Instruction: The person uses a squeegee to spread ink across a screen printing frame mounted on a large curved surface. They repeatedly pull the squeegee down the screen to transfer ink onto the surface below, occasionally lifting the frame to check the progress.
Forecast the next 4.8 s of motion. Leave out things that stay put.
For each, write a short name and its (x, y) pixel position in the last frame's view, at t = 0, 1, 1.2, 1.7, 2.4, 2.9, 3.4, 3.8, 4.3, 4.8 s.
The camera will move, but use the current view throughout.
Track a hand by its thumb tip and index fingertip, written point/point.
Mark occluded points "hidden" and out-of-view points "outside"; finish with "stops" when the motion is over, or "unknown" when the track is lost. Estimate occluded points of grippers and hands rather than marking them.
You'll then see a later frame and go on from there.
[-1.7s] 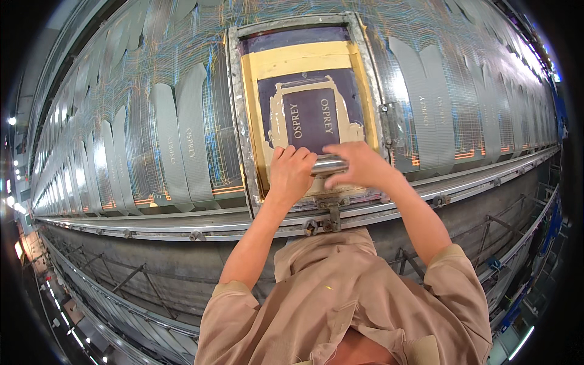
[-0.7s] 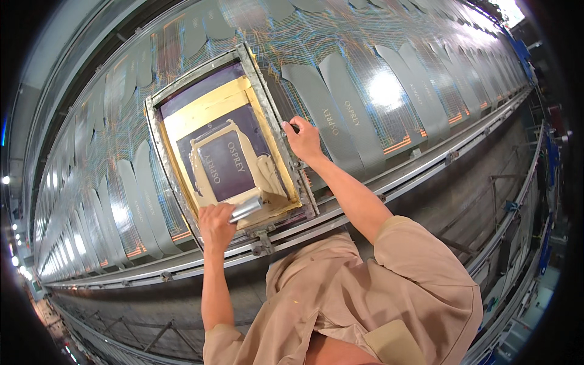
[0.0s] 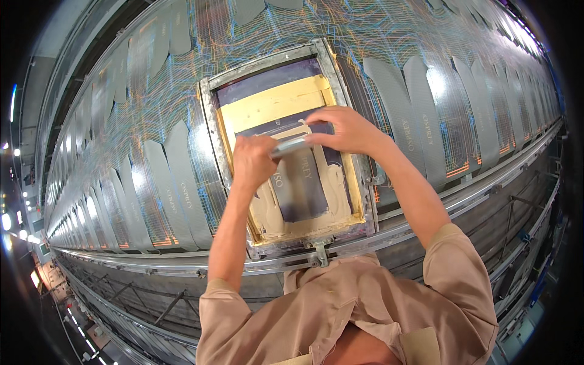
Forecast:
metal-handled squeegee: (286, 147) (287, 123) (293, 144) (294, 151) (307, 203) (301, 233) (285, 145) (305, 204) (283, 240) (282, 245)
metal screen printing frame with OSPREY stencil: (287, 148) (287, 148) (287, 148) (287, 148) (287, 148) (289, 149) (286, 145) (287, 142) (296, 151) (303, 132)
left hand: (276, 152)/(276, 146) (278, 134)/(274, 130) (283, 155)/(279, 152) (278, 157)/(278, 156) (290, 205)/(295, 199) (291, 240)/(296, 231) (273, 157)/(279, 145) (291, 209)/(298, 198) (273, 244)/(277, 232) (278, 244)/(279, 233)
right hand: (312, 138)/(316, 124) (302, 131)/(303, 122) (310, 153)/(310, 145) (312, 155)/(310, 144) (320, 204)/(317, 191) (362, 127)/(368, 127) (366, 132)/(373, 130) (368, 130)/(372, 129) (349, 151)/(354, 145) (353, 152)/(358, 144)

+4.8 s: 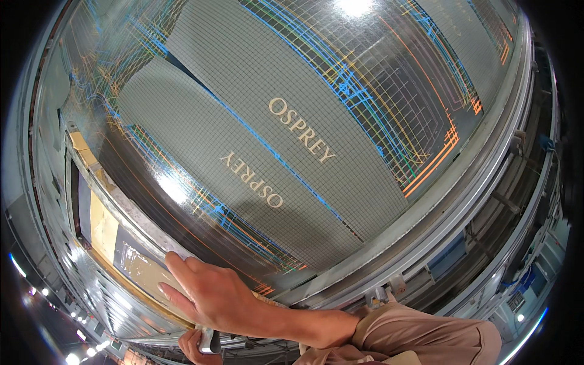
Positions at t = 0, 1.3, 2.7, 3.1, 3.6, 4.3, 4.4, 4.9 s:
metal-handled squeegee: (209, 338) (214, 321) (209, 333) (206, 335) (206, 308) (190, 308) (197, 310) (124, 254)
metal screen printing frame with OSPREY stencil: (137, 255) (166, 252) (151, 268) (156, 262) (163, 244) (169, 242) (162, 253) (157, 261)
left hand: (208, 335)/(198, 331) (211, 326)/(203, 320) (204, 339)/(197, 333) (195, 334)/(192, 331) (192, 304)/(197, 304) (200, 315)/(195, 317) (201, 316)/(193, 315) (130, 260)/(122, 256)
right hand: (167, 287)/(173, 264) (188, 249)/(195, 235) (173, 287)/(176, 258) (174, 246)/(178, 235) (177, 222)/(183, 205) (186, 225)/(192, 207) (177, 242)/(176, 222) (132, 257)/(125, 246)

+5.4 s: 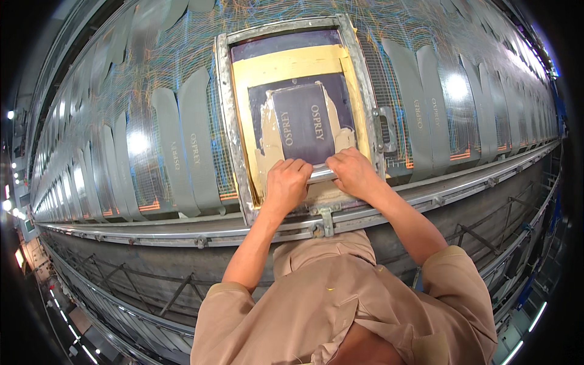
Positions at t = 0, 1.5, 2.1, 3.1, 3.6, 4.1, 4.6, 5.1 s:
metal-handled squeegee: (318, 173) (312, 154) (305, 99) (273, 176) (203, 218) (192, 143) (194, 134) (194, 153)
metal screen printing frame with OSPREY stencil: (299, 117) (299, 117) (299, 117) (268, 117) (208, 134) (197, 140) stops
left hand: (303, 178)/(305, 172) (294, 157)/(295, 153) (290, 110)/(291, 101) (262, 183)/(261, 171) (192, 219)/(193, 214) (182, 149)/(181, 143) (186, 142)/(185, 136) (186, 158)/(184, 150)
right hand: (336, 176)/(333, 167) (330, 156)/(330, 148) (321, 106)/(318, 98) (349, 102)/(353, 108) (266, 116)/(274, 120) (210, 124)/(221, 111) (208, 138)/(206, 130) (208, 154)/(205, 147)

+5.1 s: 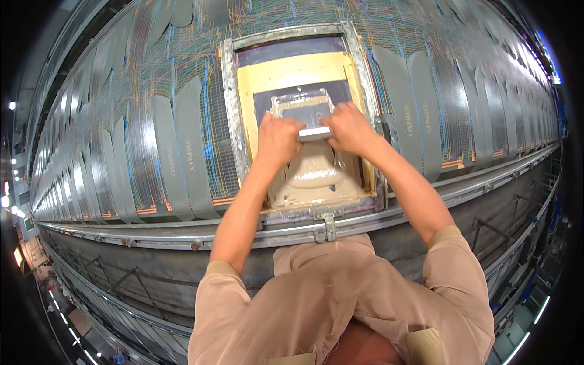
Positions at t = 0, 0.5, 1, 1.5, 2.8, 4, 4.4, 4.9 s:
metal-handled squeegee: (313, 134) (305, 97) (319, 176) (308, 97) (250, 185) (184, 126) (200, 176) (189, 127)
metal screen printing frame with OSPREY stencil: (305, 122) (305, 122) (305, 122) (305, 122) (246, 127) (199, 143) stops
left hand: (299, 139)/(299, 130) (294, 107)/(295, 96) (304, 179)/(305, 174) (296, 107)/(296, 96) (236, 191)/(240, 182) (180, 135)/(178, 128) (190, 179)/(189, 173) (180, 136)/(178, 130)
right hand: (331, 137)/(329, 129) (322, 103)/(322, 97) (335, 177)/(333, 169) (323, 101)/(321, 96) (321, 112)/(326, 116) (191, 133)/(197, 121) (213, 176)/(210, 169) (204, 131)/(203, 123)

